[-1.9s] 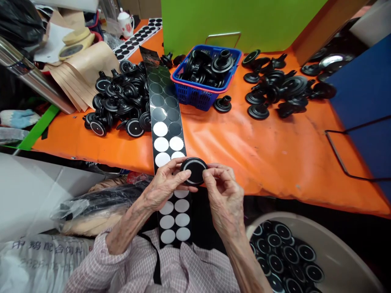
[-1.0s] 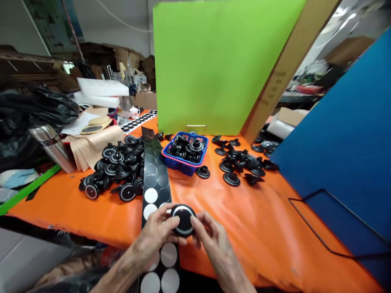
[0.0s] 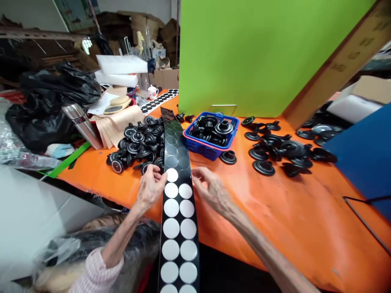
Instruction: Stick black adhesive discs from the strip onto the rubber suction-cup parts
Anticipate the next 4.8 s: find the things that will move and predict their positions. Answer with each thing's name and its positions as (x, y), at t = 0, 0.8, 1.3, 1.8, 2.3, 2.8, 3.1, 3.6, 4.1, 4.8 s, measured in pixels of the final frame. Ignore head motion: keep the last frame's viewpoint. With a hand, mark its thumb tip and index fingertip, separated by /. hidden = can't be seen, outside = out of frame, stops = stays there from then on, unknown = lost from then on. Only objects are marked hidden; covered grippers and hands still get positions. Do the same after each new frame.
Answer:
black suction-cup part: (229, 157) (229, 157) (229, 157) (236, 160) (214, 193) (207, 217) (207, 219) (206, 219) (202, 218) (198, 215)
black adhesive disc: hidden (197, 172) (230, 187) (268, 223) (249, 229) (217, 222) (212, 222) (209, 221) (204, 220) (199, 217)
left hand: (171, 171)/(163, 169) (177, 180)/(174, 172) (232, 181)/(228, 184) (241, 162)/(243, 153) (213, 183)/(216, 191) (213, 228)/(212, 204) (213, 235)/(214, 207) (212, 233)/(212, 206) (204, 220)/(207, 204) (201, 219)/(203, 206)
right hand: (195, 175)/(191, 172) (201, 173)/(196, 177) (238, 190)/(232, 191) (282, 229)/(273, 232) (265, 237)/(261, 243) (233, 225)/(228, 233) (225, 224)/(221, 234) (220, 223)/(219, 231) (215, 222)/(213, 229) (208, 219)/(208, 219)

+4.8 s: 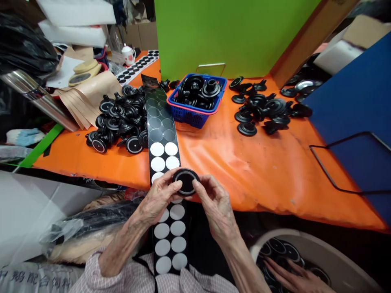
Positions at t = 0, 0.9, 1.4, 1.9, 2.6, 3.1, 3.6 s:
long strip of adhesive discs: (164, 155) (165, 152) (111, 122) (101, 129) stops
left hand: (186, 183)/(189, 172) (158, 173)/(157, 172) (92, 125)/(94, 122) (149, 157)/(151, 149) (164, 164)/(165, 156) (181, 88)/(180, 90) (183, 92)/(186, 90)
right hand: (193, 182)/(194, 183) (198, 77)/(205, 79) (198, 177)/(194, 170) (196, 176)/(190, 173) (198, 169)/(195, 170) (214, 99)/(211, 103) (227, 98)/(219, 107)

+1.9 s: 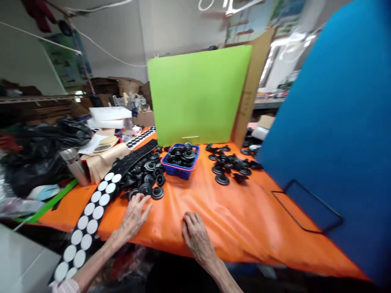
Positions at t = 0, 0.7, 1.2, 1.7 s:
left hand: (148, 203)/(150, 196) (160, 211)/(161, 204) (173, 152)/(172, 153) (173, 156)/(176, 154)
right hand: (187, 223)/(182, 220) (186, 214)/(186, 216) (194, 160)/(194, 162) (200, 160)/(198, 165)

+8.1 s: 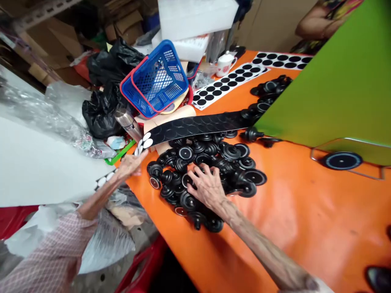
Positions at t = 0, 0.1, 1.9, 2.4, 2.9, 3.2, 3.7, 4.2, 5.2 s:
long strip of adhesive discs: (168, 133) (169, 135) (173, 138) (180, 161) (180, 161) (182, 134) (171, 100) (169, 110) (173, 167)
pile of black suction-cup parts: (205, 175) (206, 177) (208, 162) (238, 192) (299, 231) (273, 204) (273, 204) (273, 204) (263, 194)
left hand: (145, 155)/(141, 162) (150, 162)/(149, 166) (165, 154)/(163, 149) (212, 179)/(200, 164) (254, 195)/(246, 172) (180, 142)/(183, 135) (175, 100)/(175, 98) (173, 111)/(167, 114) (194, 177)/(190, 166)
right hand: (190, 181)/(189, 174) (199, 184)/(196, 175) (198, 129)/(200, 127) (225, 167)/(221, 160) unknown

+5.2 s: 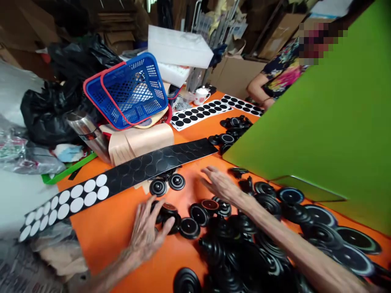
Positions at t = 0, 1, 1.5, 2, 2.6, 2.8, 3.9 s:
pile of black suction-cup parts: (235, 236) (227, 241) (293, 292) (278, 292) outside outside (210, 248)
left hand: (162, 208)/(159, 192) (182, 201)/(177, 184) (284, 276)/(261, 226) (179, 259)/(178, 228) outside outside unknown
right hand: (203, 179)/(201, 174) (190, 184)/(183, 172) (290, 246)/(264, 220) (244, 190)/(232, 181) outside outside unknown

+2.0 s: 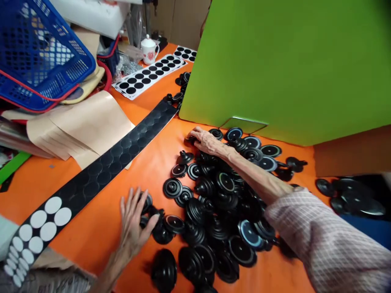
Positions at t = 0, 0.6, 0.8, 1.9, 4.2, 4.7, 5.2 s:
pile of black suction-cup parts: (217, 203) (225, 211) (227, 209) (182, 196) hidden hidden hidden
left hand: (150, 214)/(144, 193) outside/(169, 258) outside/(180, 265) unknown
right hand: (196, 142)/(187, 138) (234, 242)/(233, 212) outside/(204, 290) unknown

